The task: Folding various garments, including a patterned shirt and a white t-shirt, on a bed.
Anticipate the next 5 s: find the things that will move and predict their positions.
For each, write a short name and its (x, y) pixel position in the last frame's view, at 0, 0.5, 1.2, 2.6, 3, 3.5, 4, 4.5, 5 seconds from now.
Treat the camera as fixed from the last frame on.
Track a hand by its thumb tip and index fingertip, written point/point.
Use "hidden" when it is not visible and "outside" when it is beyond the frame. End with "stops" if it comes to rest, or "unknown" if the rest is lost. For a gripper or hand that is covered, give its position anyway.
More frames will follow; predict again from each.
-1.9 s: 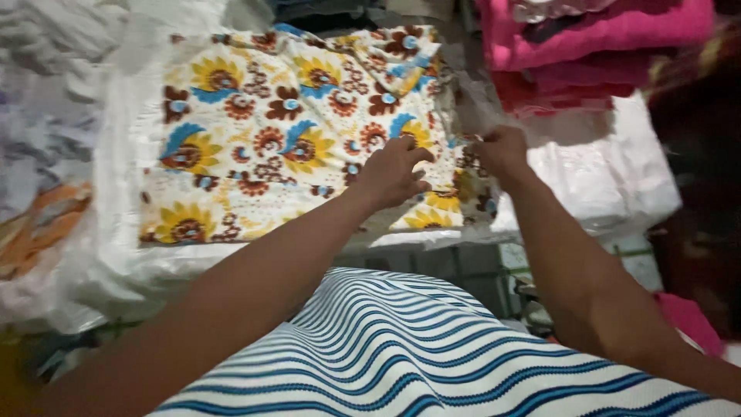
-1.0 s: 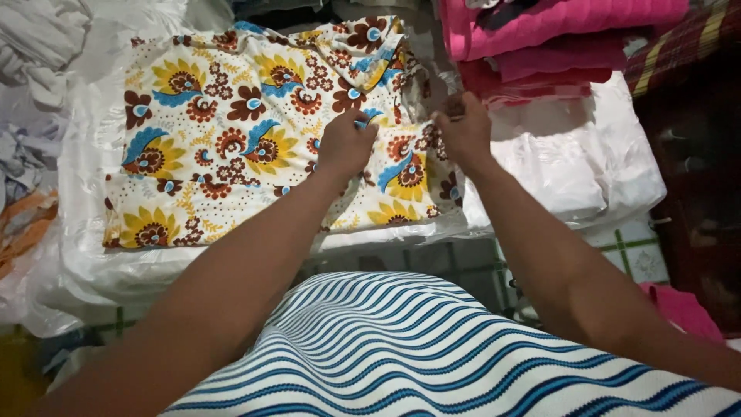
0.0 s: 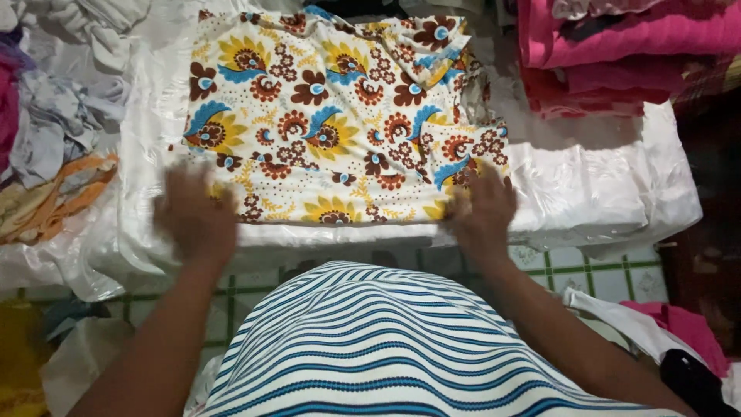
floral patterned shirt: (338, 120) (333, 127) (309, 113) (325, 134) (325, 133) (329, 136) (327, 151) (324, 158) (321, 143)
left hand: (227, 188)/(191, 163) (256, 182)/(231, 160) (422, 82)/(414, 71) (228, 42)/(234, 12) (217, 35)/(211, 35) (191, 82)/(189, 76) (206, 114)/(193, 111) (152, 43)/(142, 62) (165, 38)/(151, 65)
right hand: (461, 189)/(476, 169) (442, 174)/(451, 158) (446, 74)/(442, 78) (451, 54)/(453, 63) (491, 9)/(481, 13) (462, 112)/(467, 106) (455, 62)/(473, 71) (472, 82)/(475, 80) (461, 44)/(476, 46)

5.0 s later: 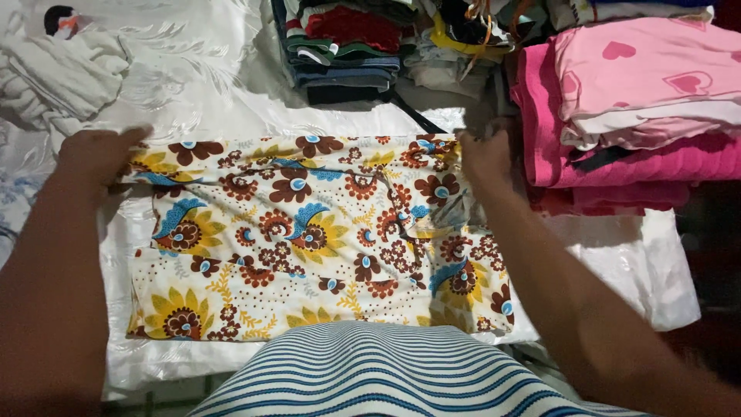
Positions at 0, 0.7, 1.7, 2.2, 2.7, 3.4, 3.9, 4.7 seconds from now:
floral patterned shirt: (315, 236) (313, 244) (315, 218) (320, 218) (304, 226) (311, 200) (305, 193) (312, 199)
left hand: (140, 128)/(124, 151) (135, 165)/(133, 142) (118, 191)/(115, 196) (163, 195)/(159, 201) (119, 166)/(104, 163) (165, 86)/(161, 95) (125, 111)/(108, 115) (135, 105)/(103, 90)
right hand: (465, 132)/(480, 131) (468, 203)/(479, 194) (400, 208)/(417, 177) (365, 250)/(376, 213) (341, 251)/(352, 220) (154, 274)/(164, 271) (153, 288)/(144, 260) (160, 304)/(147, 282)

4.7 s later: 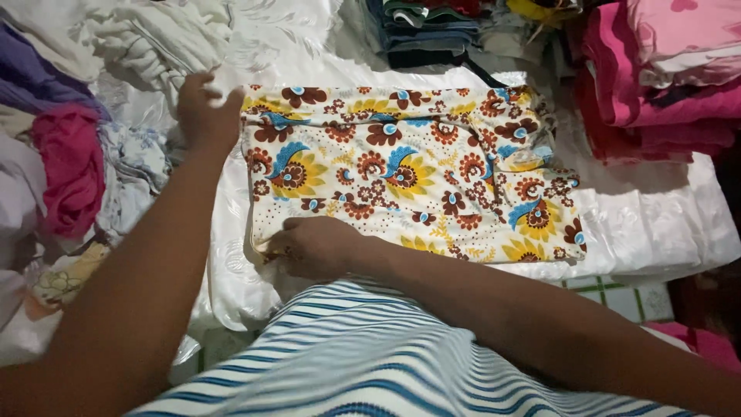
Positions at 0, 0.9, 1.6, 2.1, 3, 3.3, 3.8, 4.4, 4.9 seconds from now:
floral patterned shirt: (408, 171) (402, 180) (405, 186) (408, 186) (408, 189) (404, 184) (399, 187) (406, 184) (412, 188)
left hand: (239, 91)/(213, 77) (242, 254)/(226, 235) (227, 268)/(227, 247) (255, 276)/(240, 265) (281, 242)/(268, 224) (238, 247)/(225, 244) (308, 260)/(286, 226) (248, 268)/(229, 278) (305, 274)/(297, 244)
right hand: (285, 270)/(268, 252) (304, 276)/(295, 239) (307, 281)/(299, 244) (348, 257)/(353, 218) (408, 243)/(419, 207) (411, 241)/(420, 204) (403, 243)/(412, 206) (407, 250)/(414, 213) (444, 256)/(452, 221)

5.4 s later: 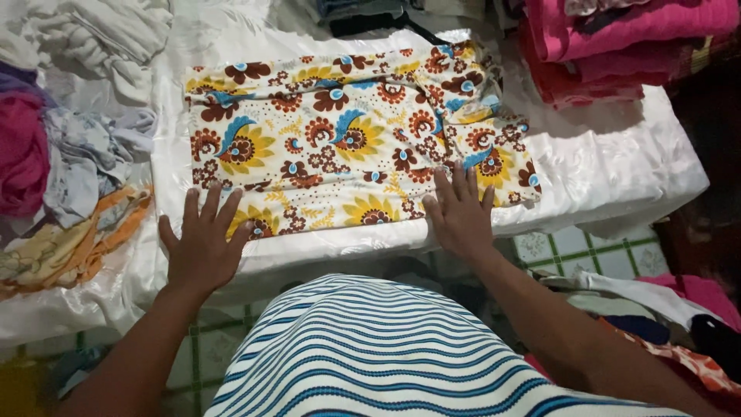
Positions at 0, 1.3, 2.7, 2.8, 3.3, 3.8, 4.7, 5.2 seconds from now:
floral patterned shirt: (359, 137) (363, 134) (326, 91) (324, 96) (326, 102) (329, 98) (323, 123) (325, 121)
left hand: (247, 228)/(235, 194) (217, 240)/(216, 229) (169, 55)/(173, 61) (178, 58)/(181, 63) (192, 59)/(193, 62) (182, 57)/(180, 64) (134, 96)/(132, 95) (240, 92)/(193, 66)
right hand: (429, 199)/(440, 169) (537, 204)/(536, 190) (484, 30)/(486, 47) (476, 37)/(489, 57) (465, 57)/(497, 52) (466, 46)/(473, 48) (485, 54)/(488, 59) (428, 67)/(453, 34)

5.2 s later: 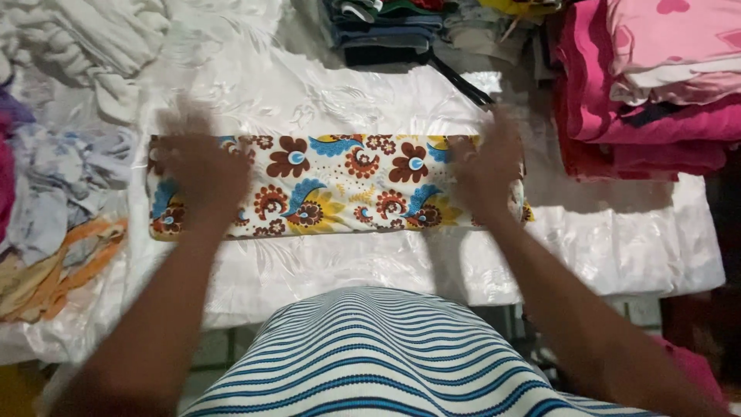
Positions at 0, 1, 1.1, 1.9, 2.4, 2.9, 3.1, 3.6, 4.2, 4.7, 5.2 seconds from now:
left hand: (246, 141)/(196, 109) (219, 186)/(198, 148) (218, 183)/(192, 147) (243, 180)/(219, 146) (243, 176)/(217, 141) (242, 174)/(219, 139) (244, 174)/(219, 139) (241, 177)/(215, 143) (271, 181)/(243, 144) (313, 185)/(278, 142) (220, 194)/(192, 157)
right hand: (457, 141)/(490, 110) (518, 187)/(517, 182) (537, 188)/(538, 188) (521, 130)/(518, 135) (512, 219)/(520, 231) (544, 221)/(547, 220) (522, 204)/(519, 212) (534, 188)/(533, 186) (513, 184)/(540, 181) (442, 171)/(466, 153) (458, 195)/(483, 159)

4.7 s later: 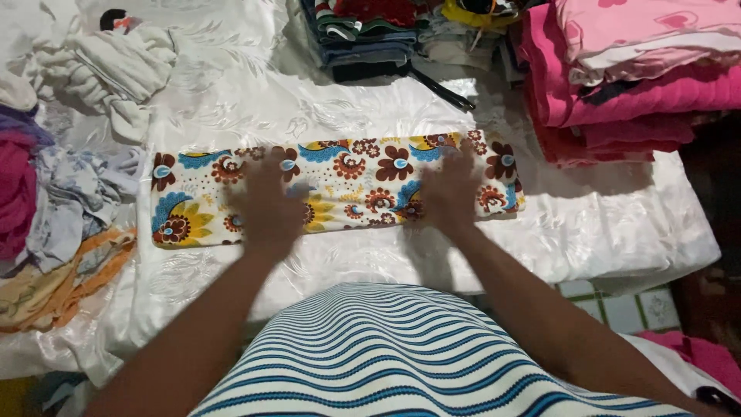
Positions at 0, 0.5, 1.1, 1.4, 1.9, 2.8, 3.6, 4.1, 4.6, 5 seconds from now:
floral patterned shirt: (336, 186) (336, 187) (344, 189) (341, 187) (345, 194) (341, 190) (345, 191) stops
left hand: (308, 186)/(276, 150) (225, 199)/(199, 168) (278, 192)/(255, 160) (200, 180)/(166, 147) (279, 190)/(255, 151) (214, 181)/(190, 152) (215, 185)/(186, 150) (274, 196)/(258, 158) (199, 179)/(190, 158) (197, 179)/(191, 180)
right hand: (426, 167)/(447, 150) (444, 188)/(465, 155) (399, 185)/(410, 152) (431, 170)/(445, 141) (380, 180)/(397, 154) (466, 170)/(478, 144) (431, 181)/(438, 146) (371, 203)/(376, 164) (252, 234)/(248, 199) (190, 259)/(194, 217)

